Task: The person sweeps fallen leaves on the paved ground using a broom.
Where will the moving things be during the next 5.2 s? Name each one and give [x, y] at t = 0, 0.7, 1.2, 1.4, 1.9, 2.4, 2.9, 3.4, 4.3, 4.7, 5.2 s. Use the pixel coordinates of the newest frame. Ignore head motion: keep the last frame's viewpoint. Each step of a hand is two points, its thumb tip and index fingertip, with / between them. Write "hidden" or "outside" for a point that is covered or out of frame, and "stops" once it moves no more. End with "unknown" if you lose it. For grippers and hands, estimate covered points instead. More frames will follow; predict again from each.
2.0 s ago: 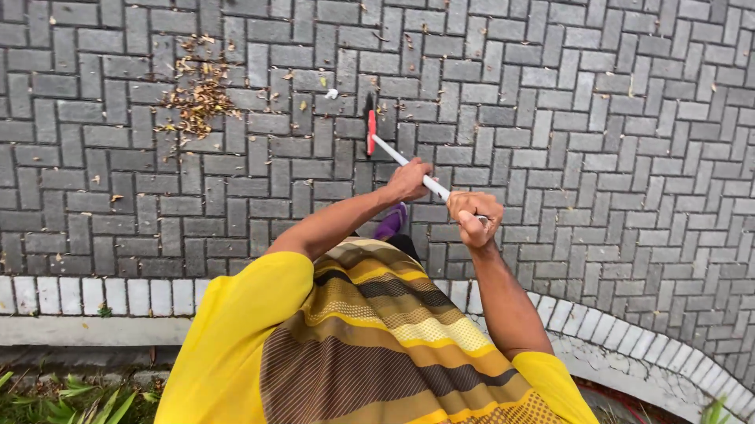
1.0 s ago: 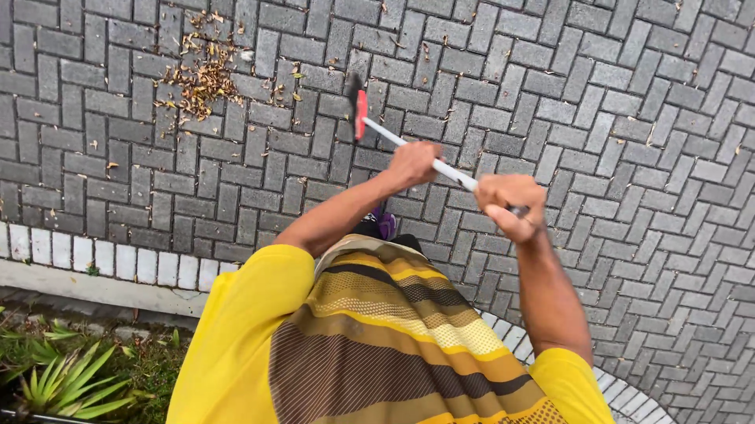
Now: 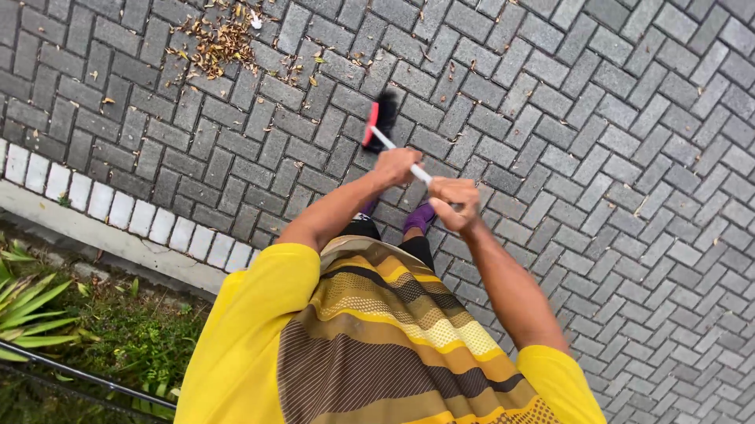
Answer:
red broom with black bristles and white handle: [387, 143] [576, 189] [497, 142] [492, 146] [568, 128] [434, 61] [674, 131] [586, 93] outside outside outside
left hand: [421, 167]/[412, 166] [580, 228]/[581, 219] [495, 171]/[492, 167] [504, 169]/[496, 167] [571, 166]/[563, 163] [466, 94]/[455, 94] [655, 180]/[652, 176] [571, 126]/[562, 125] [560, 2]/[548, 5] outside outside
right hand: [433, 199]/[448, 206] [703, 282]/[701, 292] [575, 221]/[580, 234] [627, 227]/[618, 239] [645, 176]/[652, 192] [571, 104]/[568, 120] outside [712, 158]/[704, 170] outside outside outside

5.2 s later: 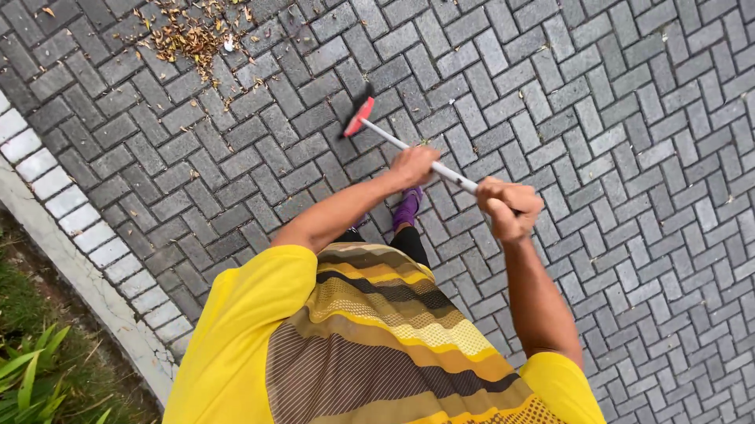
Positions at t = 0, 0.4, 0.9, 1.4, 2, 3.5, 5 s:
red broom with black bristles and white handle: [395, 141] [445, 127] [422, 66] outside [205, 41] outside outside
left hand: [431, 169]/[432, 166] [458, 156]/[459, 154] [467, 76]/[456, 84] [300, 11]/[300, 12] [260, 34]/[262, 34] outside outside
right hand: [493, 199]/[507, 214] [501, 166]/[515, 177] [556, 53]/[577, 60] [302, 1]/[321, 4] outside outside outside

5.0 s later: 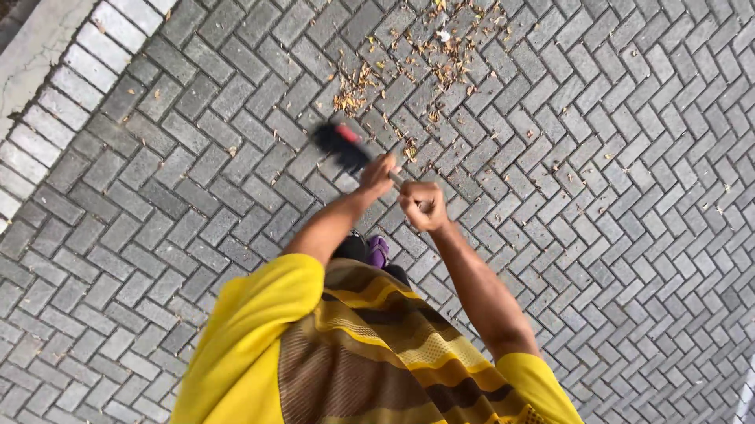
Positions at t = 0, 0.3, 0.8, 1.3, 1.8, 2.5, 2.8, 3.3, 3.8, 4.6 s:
red broom with black bristles and white handle: [368, 160] [446, 101] [304, 173] [401, 143] [401, 156] [407, 161] [442, 144] [337, 107] outside outside
left hand: [397, 166]/[391, 165] [478, 131]/[468, 131] [353, 169]/[348, 166] [448, 146]/[442, 144] [424, 165]/[423, 161] [418, 169]/[419, 160] [458, 141]/[460, 138] [363, 125]/[361, 112] [413, 32]/[411, 23] outside
right hand: [412, 196]/[415, 208] [485, 178]/[491, 193] [387, 172]/[398, 183] [518, 166]/[524, 179] [437, 191]/[448, 196] [442, 207]/[456, 211] [551, 191]/[554, 196] [394, 117]/[406, 131] outside outside

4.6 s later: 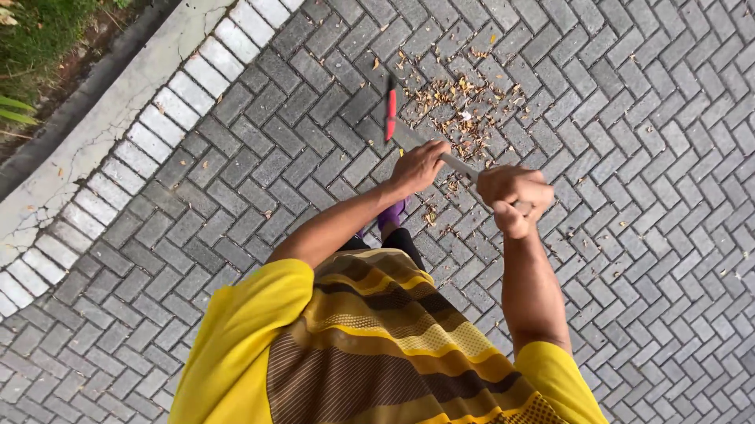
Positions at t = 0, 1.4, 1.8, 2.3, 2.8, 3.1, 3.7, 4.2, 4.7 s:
red broom with black bristles and white handle: [425, 143] outside outside outside outside outside outside outside outside
left hand: [444, 158]/[444, 152] [407, 35]/[406, 26] outside outside outside outside outside outside outside
right hand: [494, 199]/[503, 205] outside/[448, 2] outside outside outside outside outside outside outside

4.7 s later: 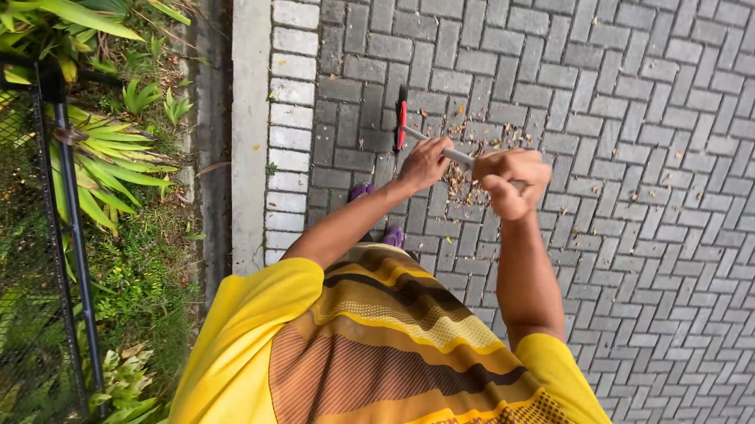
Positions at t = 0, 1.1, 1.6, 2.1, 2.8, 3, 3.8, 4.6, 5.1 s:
red broom with black bristles and white handle: [425, 139] [248, 115] [246, 60] [225, 59] [240, 188] [207, 216] [195, 78] [204, 43] [390, 220]
left hand: [451, 154]/[449, 148] [298, 131]/[294, 123] [308, 88]/[305, 81] [302, 74]/[298, 84] [292, 168]/[289, 174] [265, 201]/[260, 198] [262, 100]/[259, 93] [275, 83]/[266, 78] [406, 257]/[402, 253]
right hand: [490, 175]/[506, 189] [310, 129]/[326, 141] [246, 46]/[277, 66] [229, 15]/[280, 44] [260, 193]/[288, 202] [246, 227]/[273, 230] [220, 88]/[240, 103] [262, 73]/[278, 94] [409, 304]/[418, 318]

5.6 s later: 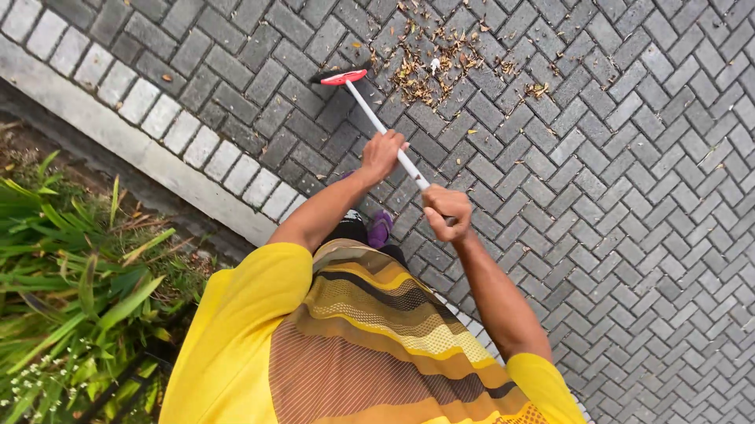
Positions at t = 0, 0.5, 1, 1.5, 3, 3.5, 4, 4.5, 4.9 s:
red broom with black bristles and white handle: [376, 121] [433, 144] [456, 124] [534, 170] [562, 73] [650, 110] [551, 37] [501, 80] [526, 43]
left hand: [408, 146]/[400, 146] [452, 177]/[455, 174] [477, 158]/[476, 152] [523, 199]/[520, 198] [534, 115]/[538, 106] [623, 154]/[622, 148] [542, 78]/[530, 78] [503, 117]/[495, 115] [542, 76]/[535, 76]
right hand: [427, 208]/[444, 217] [495, 182]/[500, 201] [600, 206]/[593, 217] [628, 228]/[617, 241] [639, 123]/[633, 135] outside [655, 99]/[657, 114] [573, 110]/[581, 120] [674, 44]/[665, 65]

